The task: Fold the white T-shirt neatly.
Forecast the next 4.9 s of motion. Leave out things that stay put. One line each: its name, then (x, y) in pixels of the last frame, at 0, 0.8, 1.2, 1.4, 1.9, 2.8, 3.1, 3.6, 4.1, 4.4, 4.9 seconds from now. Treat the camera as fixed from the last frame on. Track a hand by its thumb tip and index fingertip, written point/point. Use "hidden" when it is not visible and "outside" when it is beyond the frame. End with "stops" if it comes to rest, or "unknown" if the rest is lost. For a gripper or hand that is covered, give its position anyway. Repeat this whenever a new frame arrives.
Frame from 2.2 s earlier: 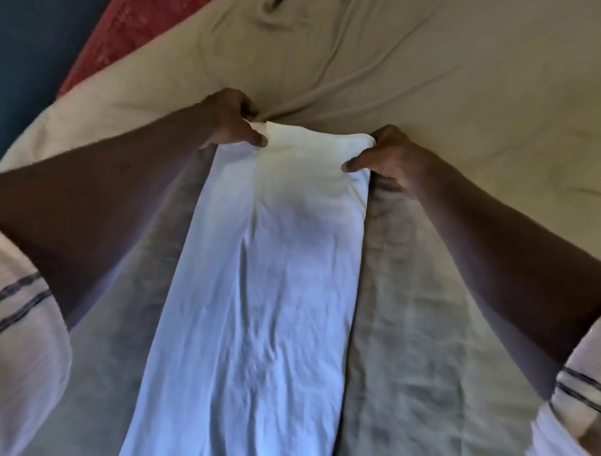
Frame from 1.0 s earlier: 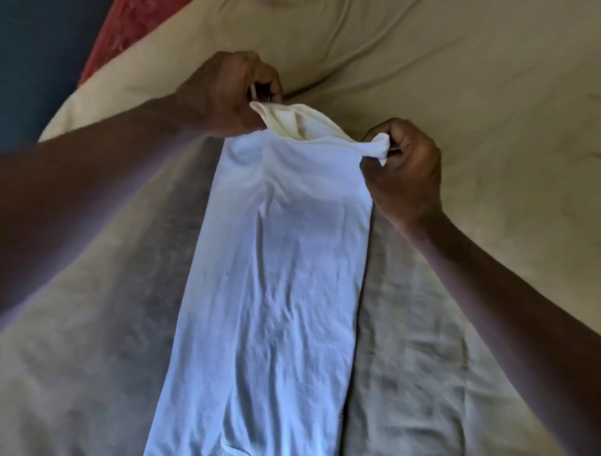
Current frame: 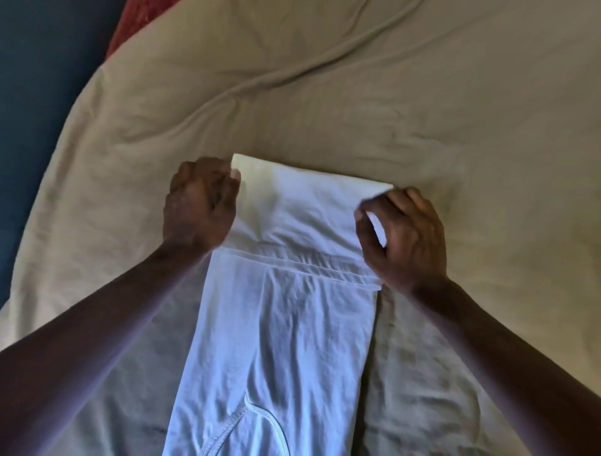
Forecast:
white T-shirt with mountain print: (282, 310) (291, 317) (289, 323) (280, 367) (272, 447) (270, 417) (314, 286) (310, 362) (308, 385) (305, 349) (305, 357)
left hand: (231, 175)/(226, 173) (271, 151)/(240, 165) (246, 160)/(244, 155) (200, 202)/(202, 191) (184, 371)/(200, 350) (236, 287)/(247, 258) (256, 167)/(262, 145) (202, 397)/(235, 346) (250, 390)/(258, 351) (300, 330)/(291, 289) (249, 367)/(228, 355)
right hand: (363, 210)/(365, 210) (385, 152)/(399, 170) (382, 179)/(397, 183) (391, 243)/(408, 238) (371, 426)/(361, 392) (359, 298)/(377, 299) (432, 184)/(440, 175) (386, 429)/(365, 381) (343, 450)/(341, 398) (328, 346)/(341, 301) (341, 392)/(366, 372)

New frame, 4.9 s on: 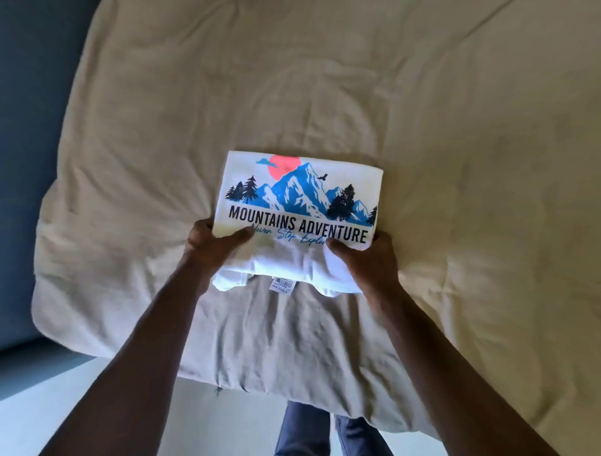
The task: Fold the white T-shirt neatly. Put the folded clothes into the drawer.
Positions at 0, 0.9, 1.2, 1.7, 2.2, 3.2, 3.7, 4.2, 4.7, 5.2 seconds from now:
white T-shirt with mountain print: (299, 222) (533, 213) outside outside outside hidden hidden hidden hidden hidden
left hand: (252, 227)/(236, 228) outside outside outside outside unknown
right hand: (328, 239)/(352, 237) outside outside outside outside unknown

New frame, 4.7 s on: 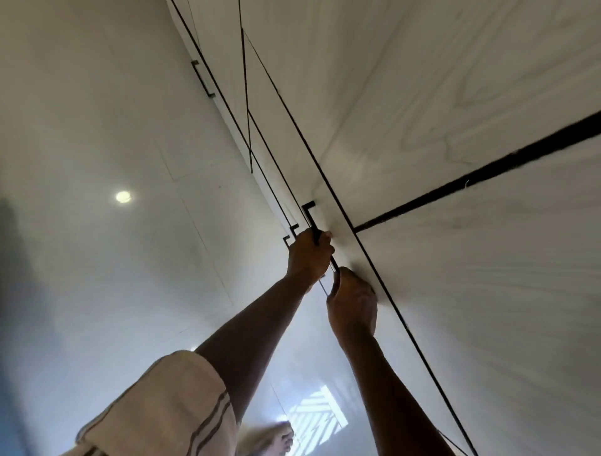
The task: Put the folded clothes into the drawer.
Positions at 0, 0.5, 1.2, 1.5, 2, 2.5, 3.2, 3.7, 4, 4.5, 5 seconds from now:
white drawer with black handle: (327, 240) (294, 254) (265, 295) (221, 320) (122, 379) (70, 393) (41, 386) stops
left hand: (326, 233)/(330, 243) (286, 257)/(289, 266) (291, 330)/(249, 265) (257, 375)/(207, 341) outside/(128, 453) outside outside outside outside outside unknown
right hand: (343, 282)/(336, 289) (298, 305)/(298, 296) (318, 371)/(312, 361) (268, 426)/(264, 397) outside/(180, 455) outside outside outside outside outside unknown

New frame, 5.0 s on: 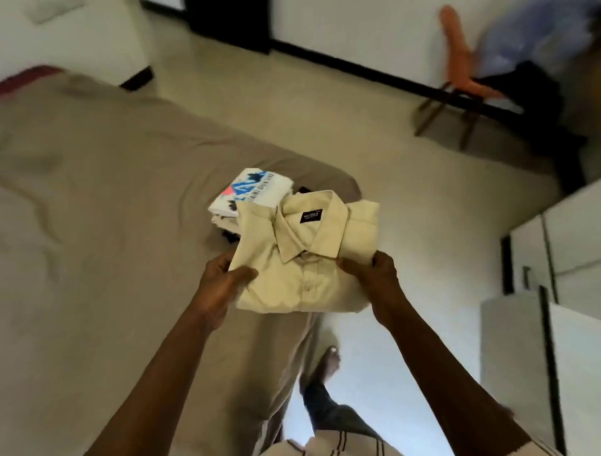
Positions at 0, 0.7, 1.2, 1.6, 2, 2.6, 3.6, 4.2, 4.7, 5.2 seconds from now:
folded cream collared shirt: (305, 256) outside outside outside outside outside outside hidden hidden hidden
white drawer with black handle: (521, 404) (521, 404) (521, 404) (521, 404) (521, 404) outside outside outside outside outside
left hand: (257, 276)/(258, 254) outside outside outside outside outside outside outside outside outside
right hand: (338, 260)/(348, 251) outside outside outside outside outside outside outside outside outside

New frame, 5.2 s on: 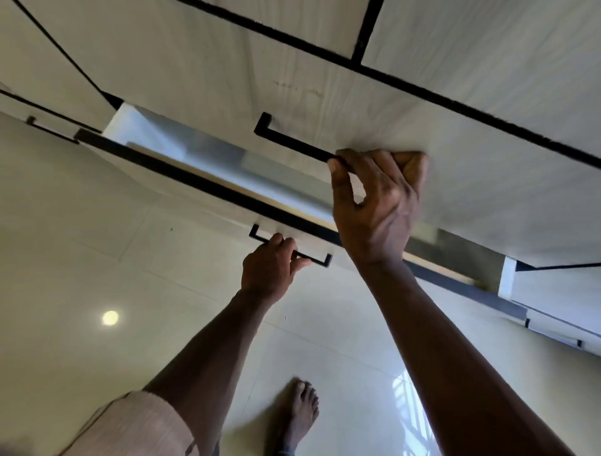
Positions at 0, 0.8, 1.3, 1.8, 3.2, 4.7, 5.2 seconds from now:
white drawer with black handle and wooden strip: (293, 230) (258, 335) outside outside hidden hidden hidden
left hand: (311, 258)/(292, 254) (282, 359)/(268, 321) outside outside unknown
right hand: (345, 158)/(349, 155) (331, 377)/(348, 353) outside outside outside unknown

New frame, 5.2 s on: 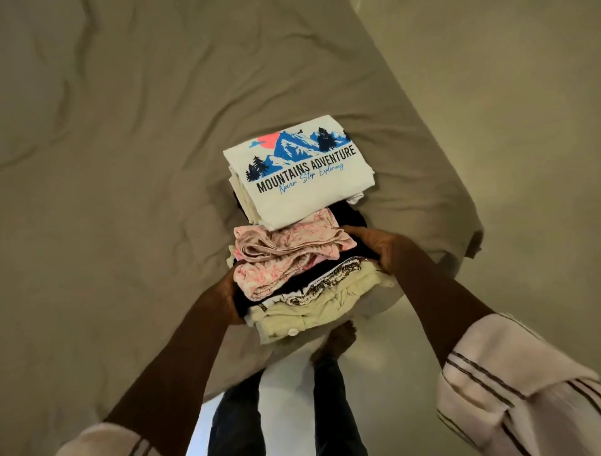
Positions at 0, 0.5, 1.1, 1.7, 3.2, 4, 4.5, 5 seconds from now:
stack of folded black, pink and beige clothes: (305, 277) (354, 394) outside outside outside outside outside outside
pink floral shorts: (289, 252) (357, 393) outside outside outside outside outside outside
left hand: (254, 264)/(278, 276) (312, 367)/(319, 404) unknown
right hand: (331, 236)/(333, 251) outside/(444, 428) unknown

